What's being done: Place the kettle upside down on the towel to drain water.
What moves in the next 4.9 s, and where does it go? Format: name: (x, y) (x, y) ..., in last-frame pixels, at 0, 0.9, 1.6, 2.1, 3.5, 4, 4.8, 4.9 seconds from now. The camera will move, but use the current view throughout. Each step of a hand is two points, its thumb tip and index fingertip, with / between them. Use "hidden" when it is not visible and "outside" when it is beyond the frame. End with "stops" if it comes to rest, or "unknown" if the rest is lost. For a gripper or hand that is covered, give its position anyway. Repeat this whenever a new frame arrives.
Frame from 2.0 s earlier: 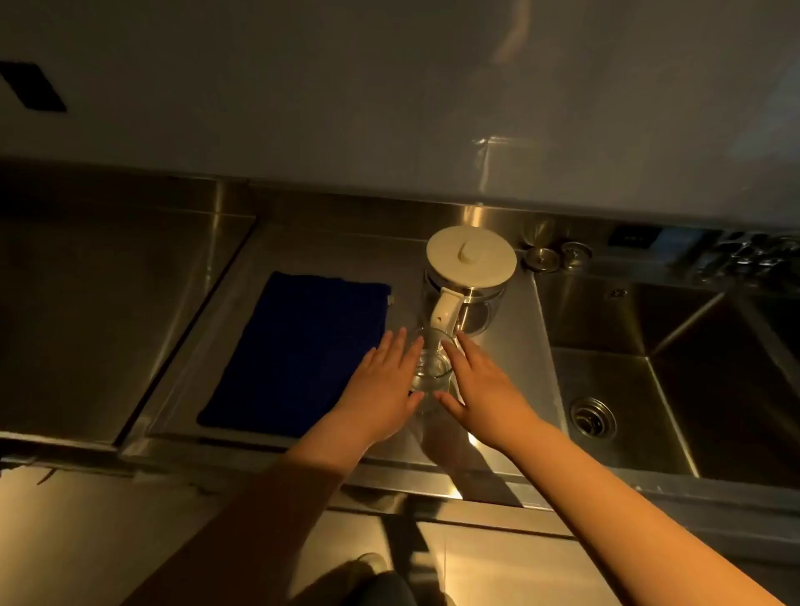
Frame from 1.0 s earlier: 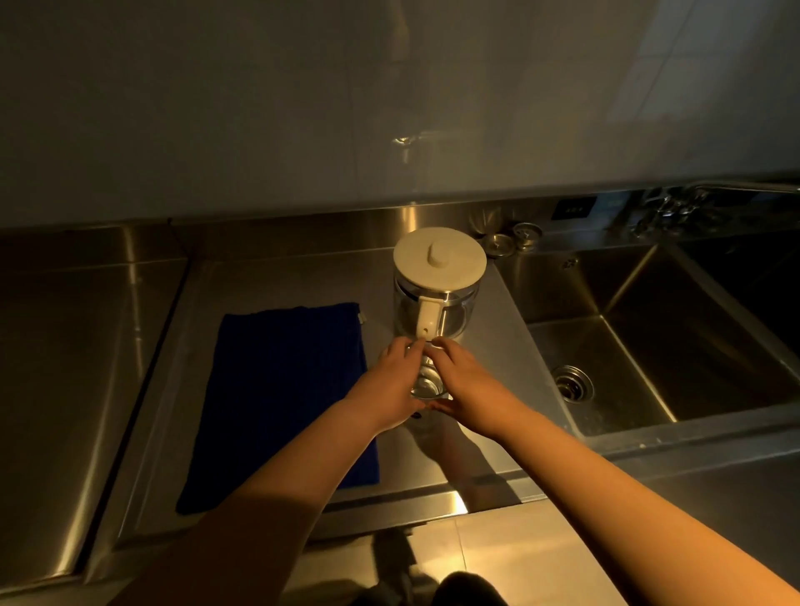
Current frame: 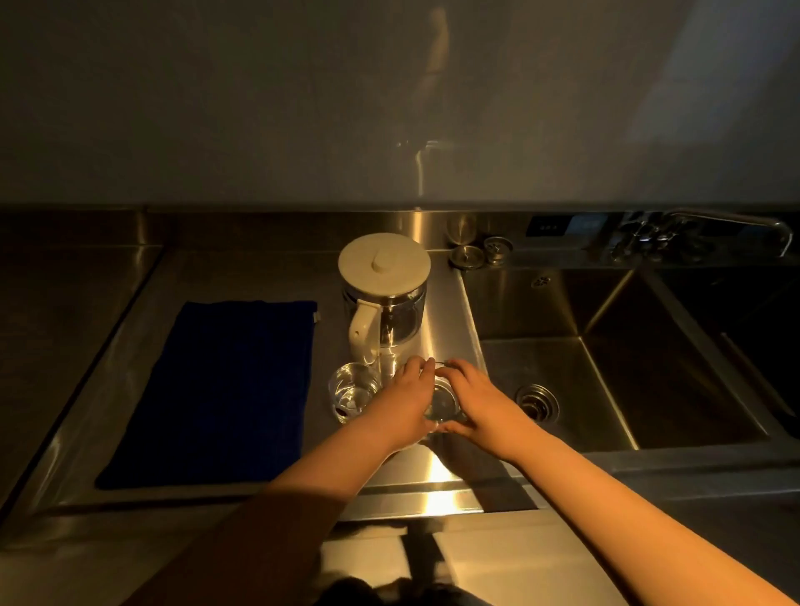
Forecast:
glass kettle with white handle and base: (384, 310) (384, 310) (384, 310) (387, 302) (384, 287) stops
round white kettle lid: (384, 264) (384, 264) (384, 262) (387, 254) (448, 289) (447, 296) stops
left hand: (445, 419)/(439, 351) (401, 350)/(389, 290) (381, 290)/(373, 249) (389, 285)/(374, 241) (427, 289)/(408, 254) (428, 287)/(410, 255) (412, 295)/(410, 287) (409, 298)/(409, 293)
right hand: (434, 424)/(432, 363) (419, 333)/(412, 280) (373, 267)/(379, 240) (375, 260)/(378, 233) (438, 290)/(440, 273) (436, 302)/(433, 279) (412, 297)/(409, 287) (418, 300)/(413, 291)

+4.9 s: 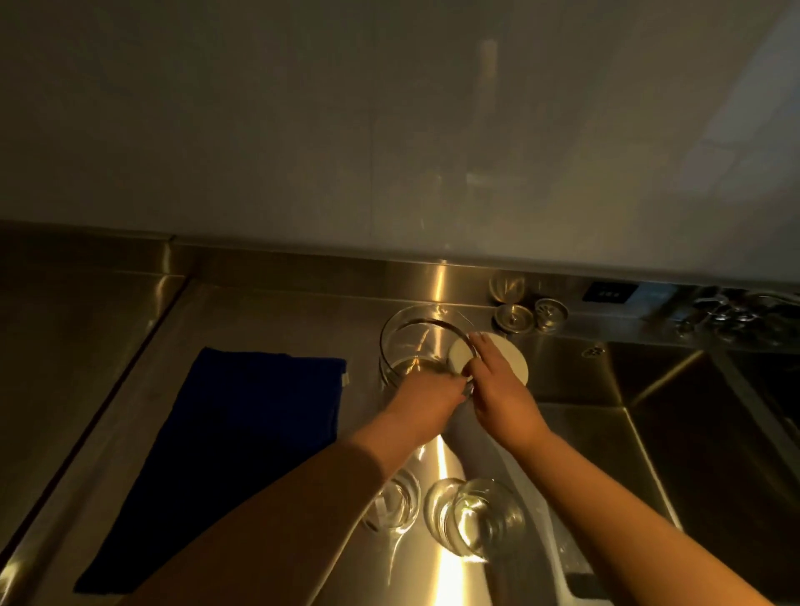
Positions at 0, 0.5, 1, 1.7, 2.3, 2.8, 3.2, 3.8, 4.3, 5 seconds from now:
glass kettle with white handle and base: (428, 357) (403, 345) (334, 349) (288, 366) (264, 370) (258, 376) (253, 380) (258, 382) (258, 383) (254, 377)
left hand: (461, 388)/(460, 378) (428, 374)/(431, 360) (355, 373)/(354, 374) (312, 386)/(325, 349) (260, 402)/(280, 341) (226, 409)/(235, 346) (228, 409)/(228, 344) (258, 432)/(280, 340) (257, 429)/(278, 339) (248, 424)/(264, 337)
right hand: (469, 387)/(465, 375) (445, 374)/(434, 344) (371, 367)/(367, 347) (328, 373)/(313, 326) (275, 420)/(306, 326) (248, 426)/(258, 338) (244, 427)/(254, 343) (282, 427)/(322, 367) (268, 432)/(300, 376) (277, 407)/(293, 384)

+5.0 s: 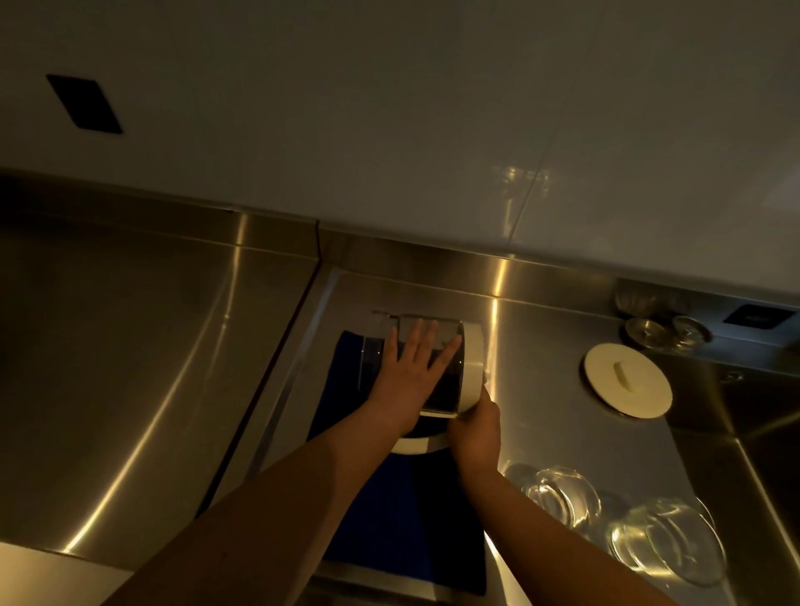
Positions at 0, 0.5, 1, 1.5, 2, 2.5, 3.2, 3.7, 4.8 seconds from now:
glass kettle with white handle and base: (424, 367) (410, 341) (433, 343) (422, 355) (418, 357) (423, 349) stops
left hand: (411, 411)/(453, 331) (431, 383)/(429, 297) (466, 382)/(408, 308) (440, 395)/(376, 333) (428, 389)/(401, 316) (418, 373)/(424, 319) (430, 380)/(406, 311) (430, 377)/(415, 304) (419, 375)/(430, 283)
right hand: (444, 399)/(456, 378) (454, 362)/(457, 321) (459, 368)/(456, 324) (420, 395)/(424, 343) (422, 408)/(419, 351) (412, 388)/(418, 331) (427, 424)/(410, 334) (439, 384)/(423, 335) (446, 366)/(439, 341)

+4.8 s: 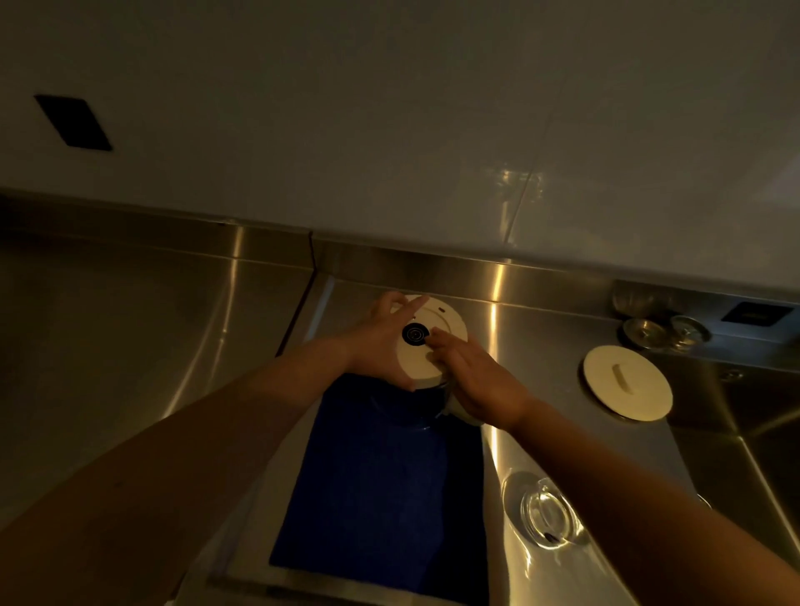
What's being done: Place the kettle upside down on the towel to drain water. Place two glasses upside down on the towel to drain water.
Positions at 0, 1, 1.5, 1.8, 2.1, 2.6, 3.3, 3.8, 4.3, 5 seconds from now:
glass kettle with white handle and base: (416, 359) (399, 366) stops
clear drinking glass: (684, 555) (684, 555) (684, 555) (684, 555) (684, 555) (687, 573) (499, 549) (406, 544) (407, 538) (406, 527)
clear drinking glass: (551, 512) (551, 512) (551, 512) (551, 512) (568, 523) (567, 522) (425, 510) (364, 507) (362, 510) (351, 505)
left hand: (415, 387)/(423, 293) (472, 428)/(461, 348) (599, 554)/(591, 453) (602, 567)/(603, 482) (584, 549)/(602, 485) (564, 544)/(598, 494) (411, 533)/(455, 479) (345, 528)/(392, 478) (349, 534)/(392, 481) (328, 531)/(365, 476)
right hand: (443, 376)/(435, 351) (502, 415)/(482, 380) (625, 535)/(599, 485) (647, 569)/(627, 508) (644, 583)/(626, 508) (647, 588)/(627, 504) (479, 549)/(467, 472) (396, 542)/(395, 468) (420, 536)/(395, 462) (419, 546)/(426, 472)

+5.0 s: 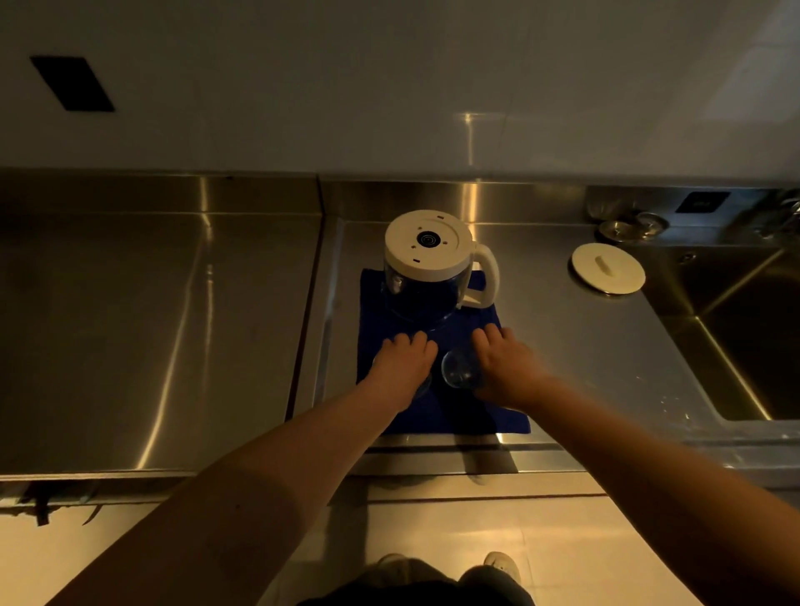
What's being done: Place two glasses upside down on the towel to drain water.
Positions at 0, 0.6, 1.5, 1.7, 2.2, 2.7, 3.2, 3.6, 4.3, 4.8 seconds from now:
clear drinking glass: (466, 369) (470, 372) (458, 367) (459, 369) (467, 373) (470, 365) (467, 354) (470, 357) (476, 353) (477, 356)
clear drinking glass: (411, 377) (390, 371) (411, 368) (394, 369) (393, 371) (393, 360) (399, 356) (409, 359) (428, 358) (426, 365)
left hand: (399, 394)/(421, 349) (410, 380)/(414, 345) (407, 390)/(403, 341) (409, 391)/(423, 333) (410, 396)/(420, 348) (411, 381)/(420, 337) (419, 381)/(425, 330) (425, 379)/(439, 323) (442, 377)/(445, 325) (435, 380)/(442, 332)
right hand: (474, 392)/(469, 339) (476, 404)/(455, 339) (458, 394)/(454, 333) (453, 391)/(447, 331) (444, 382)/(440, 339) (445, 377)/(442, 335) (456, 379)/(448, 326) (455, 385)/(452, 333) (459, 368)/(465, 324) (458, 367)/(462, 323)

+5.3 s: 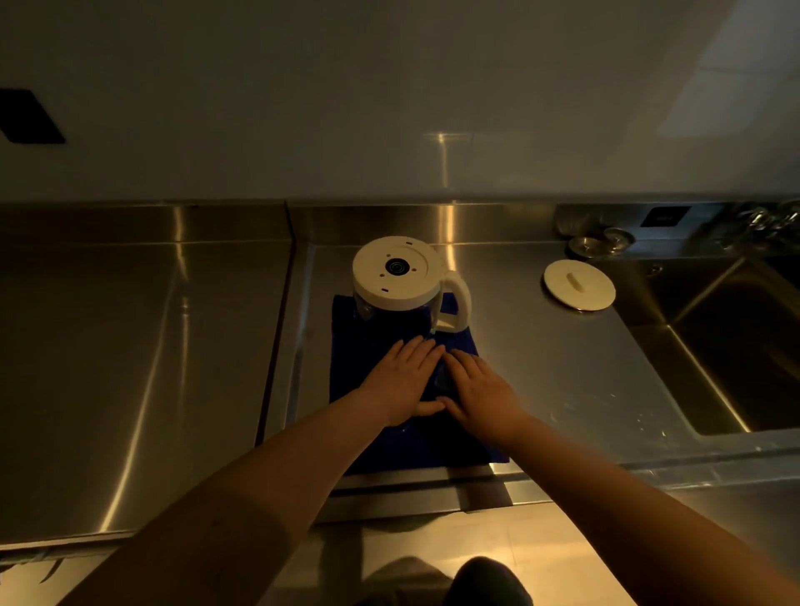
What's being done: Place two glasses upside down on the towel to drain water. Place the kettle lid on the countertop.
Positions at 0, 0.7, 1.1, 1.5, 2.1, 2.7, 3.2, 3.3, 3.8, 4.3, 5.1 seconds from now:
round white kettle lid: (579, 285) (579, 285) (583, 281) (577, 287) (576, 298) (554, 250) (335, 316) (262, 354) outside outside outside
left hand: (446, 399)/(442, 339) (571, 311)/(576, 273) (584, 286)/(581, 259) (586, 284)/(580, 262) (572, 305)/(572, 297) (555, 246)/(551, 223) (310, 331)/(308, 283) (225, 392)/(219, 326) outside outside outside
right hand: (436, 397)/(444, 348) (591, 309)/(591, 289) (585, 288)/(582, 268) (587, 286)/(581, 276) (583, 304)/(580, 287) (573, 261)/(566, 237) (362, 364)/(329, 318) (291, 412)/(242, 369) outside outside outside

